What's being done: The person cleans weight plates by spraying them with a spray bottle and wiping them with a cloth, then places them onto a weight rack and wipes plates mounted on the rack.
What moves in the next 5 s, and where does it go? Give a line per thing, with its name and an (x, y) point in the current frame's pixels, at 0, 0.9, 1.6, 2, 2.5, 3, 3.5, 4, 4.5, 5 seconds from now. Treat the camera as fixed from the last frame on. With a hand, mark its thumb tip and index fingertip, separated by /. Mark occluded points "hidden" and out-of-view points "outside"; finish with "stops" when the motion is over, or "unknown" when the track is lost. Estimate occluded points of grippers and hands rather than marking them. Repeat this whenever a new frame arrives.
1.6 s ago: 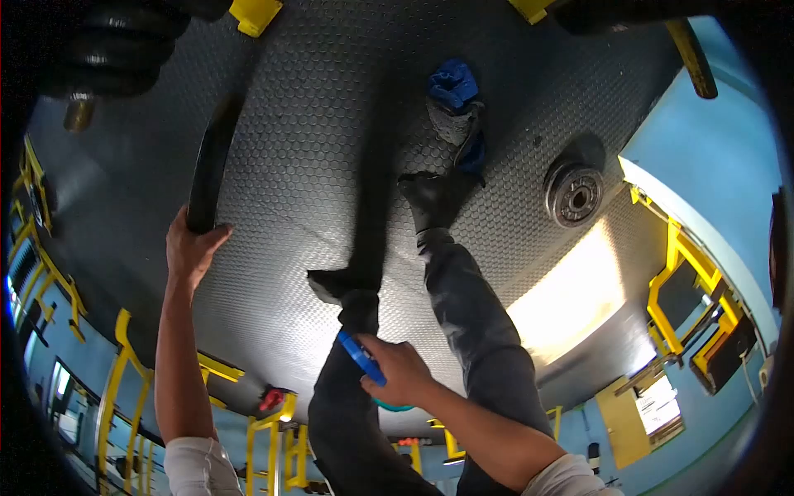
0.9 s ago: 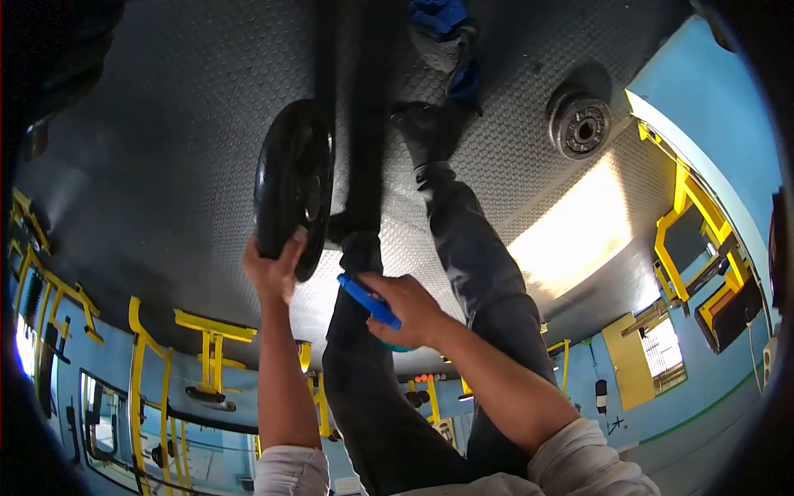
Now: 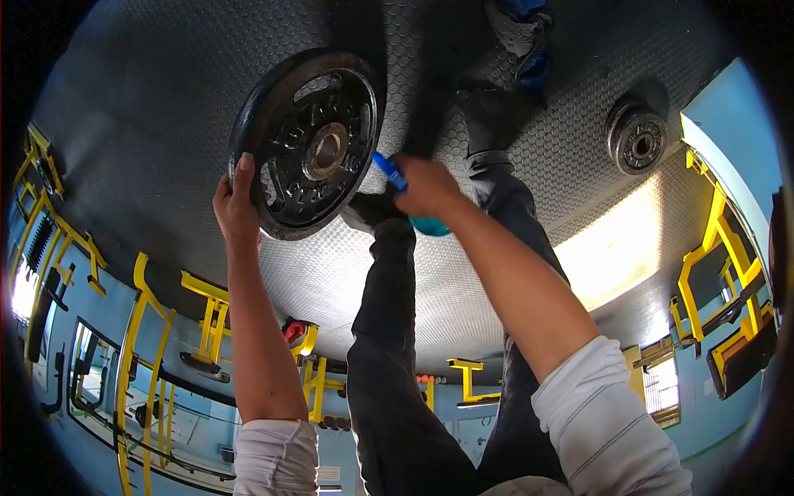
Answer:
large black weight plate with grip slots: (310, 144) (369, 175) (363, 208) (363, 219) (338, 206) (349, 197) (353, 202) (364, 188) (390, 201) (385, 197)
blue spray bottle: (413, 198) (624, 103) (586, 69) stops
blue and grey cloth: (522, 37) (522, 37) (522, 37) (516, 24) (340, 183) (367, 137) (354, 150) (382, 126) (351, 253) (390, 148)
left hand: (245, 158)/(254, 168) (372, 200)/(319, 198) (347, 198)/(298, 188) (346, 205)/(299, 191) (286, 191)/(265, 179) (287, 186)/(258, 180) (286, 196)/(272, 173) (300, 179)/(301, 159) (259, 265)/(319, 166) (318, 210)/(309, 169)
right hand: (403, 199)/(398, 173) (620, 90)/(650, 69) (565, 154)/(580, 122) (510, 45)/(505, 27) (334, 183)/(309, 175) (371, 144)/(372, 125) (355, 200)/(374, 171) (377, 140)/(377, 131) (342, 283)/(352, 254) (402, 139)/(394, 130)

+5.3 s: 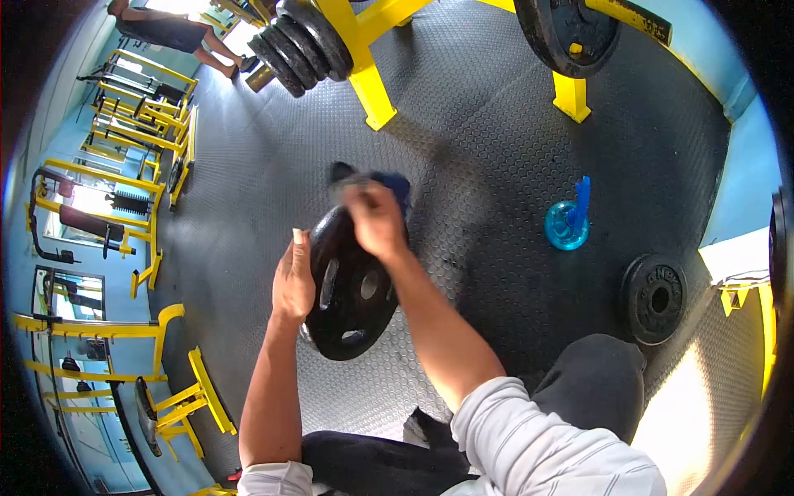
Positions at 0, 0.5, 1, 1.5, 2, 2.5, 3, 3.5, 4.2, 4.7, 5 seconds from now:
large black weight plate with grip slots: (351, 280) (355, 286) (349, 292) (336, 305) (329, 301) (333, 303) (329, 303) (333, 300) (332, 302) (327, 308) (340, 311)
blue and grey cloth: (372, 188) (352, 201) (330, 268) (320, 219) (374, 321) (337, 276) (336, 280) (355, 252) (389, 287) (349, 361) (371, 289)
left hand: (297, 232)/(314, 237) (342, 260)/(319, 246) (289, 246)/(296, 231) (282, 256)/(283, 243) (291, 260)/(278, 244) (296, 256)/(282, 244) (288, 260)/(276, 248) (291, 267)/(274, 255) (296, 264)/(276, 252) (281, 252)/(283, 247) (304, 266)/(305, 275)
right hand: (350, 192)/(349, 193) (344, 183)/(345, 188) (324, 275)/(340, 256) (303, 230)/(313, 217) (378, 314)/(390, 320) (332, 282)/(339, 276) (336, 287)/(338, 280) (347, 256)/(352, 258) (387, 292)/(394, 289) (345, 334)/(352, 334) (354, 248)/(364, 242)

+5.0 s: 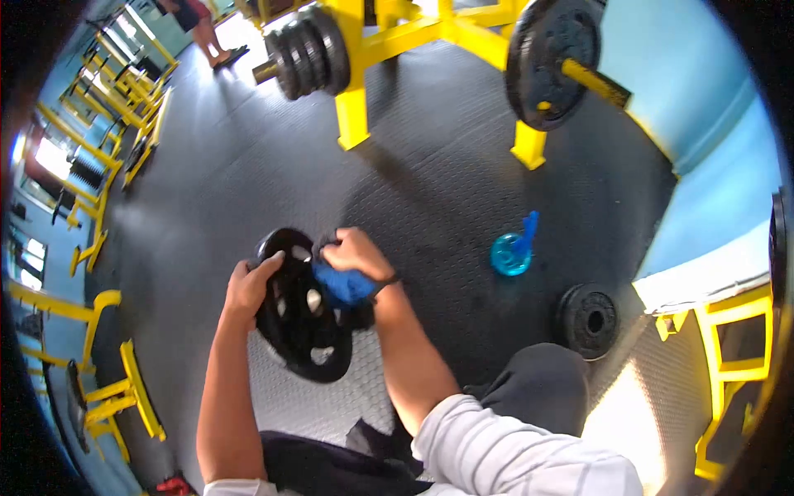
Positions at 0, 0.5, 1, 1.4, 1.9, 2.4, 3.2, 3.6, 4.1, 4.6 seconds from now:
large black weight plate with grip slots: (304, 305) (301, 306) (288, 312) (287, 311) (289, 305) (294, 305) (294, 308) (292, 310) (293, 313) (294, 317)
blue and grey cloth: (344, 283) (333, 306) (299, 327) (314, 263) (307, 255) (351, 308) (362, 326) (354, 357) (359, 348) (382, 299)
left hand: (279, 255)/(272, 267) (283, 250)/(275, 266) (248, 267)/(253, 282) (259, 281)/(250, 286) (267, 283)/(253, 278) (271, 279)/(248, 271) (273, 274)/(246, 268) (268, 272)/(243, 269) (270, 272)/(254, 269) (277, 274)/(252, 267)
right hand: (323, 248)/(332, 245) (309, 298)/(309, 289) (285, 333)/(280, 325) (313, 277)/(312, 268) (308, 266)/(305, 260) (351, 312)/(348, 308) (347, 322)/(342, 319) (351, 356)/(346, 349) (345, 365)/(351, 357) (374, 310)/(377, 298)

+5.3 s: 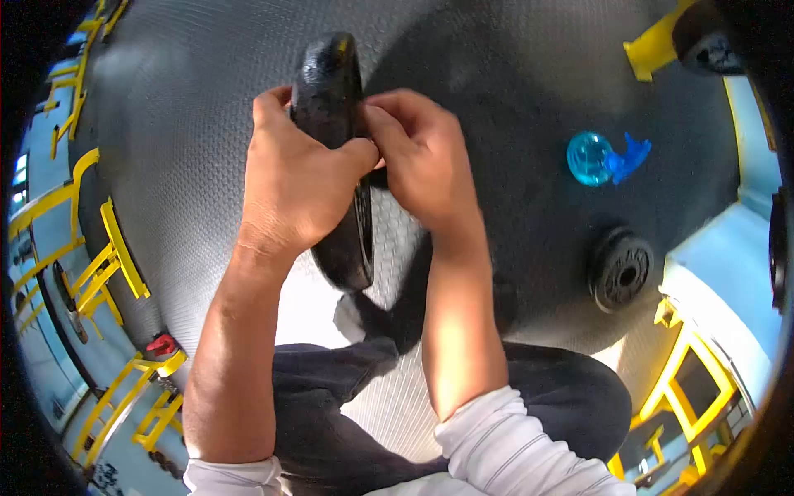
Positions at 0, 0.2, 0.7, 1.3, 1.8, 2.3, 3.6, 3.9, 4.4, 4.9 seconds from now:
large black weight plate with grip slots: (335, 155) (359, 169) (412, 265) hidden hidden hidden hidden hidden hidden hidden
left hand: (359, 140)/(291, 104) (388, 178)/(349, 166) (387, 320)/(378, 309) unknown
right hand: (370, 116)/(364, 113) (437, 220)/(425, 224) (527, 422)/(521, 415) (601, 465)/(586, 474) outside/(694, 451) unknown

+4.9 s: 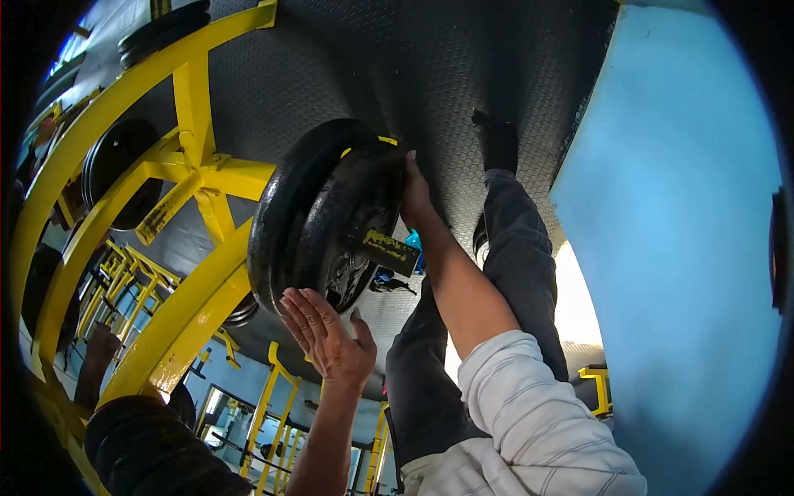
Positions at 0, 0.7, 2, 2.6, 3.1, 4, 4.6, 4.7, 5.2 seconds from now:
large black weight plate with grip slots: (351, 233) (343, 227) (339, 258) stops
blue spray bottle: (416, 248) (416, 248) (416, 248) (416, 248) (416, 248) (523, 298) (458, 309) (442, 307) (439, 302)
left hand: (349, 319)/(305, 287) (318, 306)/(300, 280) (362, 454)/(344, 438) (425, 428)/(414, 410) (448, 354)/(443, 342) (467, 351)/(466, 342) (465, 348)/(460, 338) (454, 346)/(445, 335) (374, 279)/(368, 275)
right hand: (413, 152)/(384, 159) (406, 150)/(379, 155) (377, 474)/(385, 451) (484, 407)/(492, 394) (432, 283)/(432, 258) (512, 291)/(514, 281) (455, 308)/(450, 296) (439, 306)/(435, 296) (454, 308)/(438, 295)

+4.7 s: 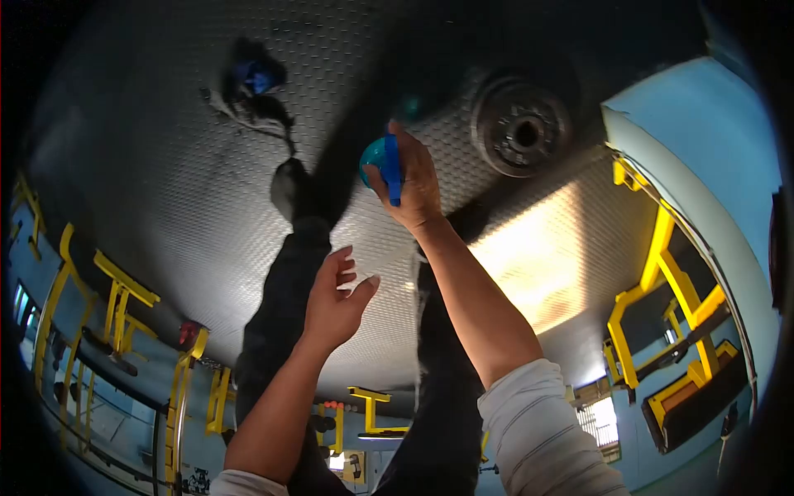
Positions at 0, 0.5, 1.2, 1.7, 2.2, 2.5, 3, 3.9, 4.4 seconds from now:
blue spray bottle: (382, 166) (351, 176) stops
blue and grey cloth: (252, 93) (260, 84) (546, 122) (561, 102) (598, 142) (577, 217) (560, 333) hidden hidden
small black weight plate: (522, 129) (522, 129) (522, 129) (522, 129) (522, 129) (528, 133) (566, 234) hidden hidden
left hand: (374, 282)/(349, 249) (241, 82)/(231, 81) (478, 188)/(462, 153) (459, 182)/(445, 157) (513, 184)/(521, 155) (516, 155)/(523, 142) (551, 282)/(518, 231) unknown
right hand: (372, 167)/(393, 123) (372, 203)/(365, 152) (505, 129)/(540, 114) (517, 122)/(533, 108) (587, 151)/(580, 154) (604, 259)/(584, 245) (526, 409)/(538, 376) unknown

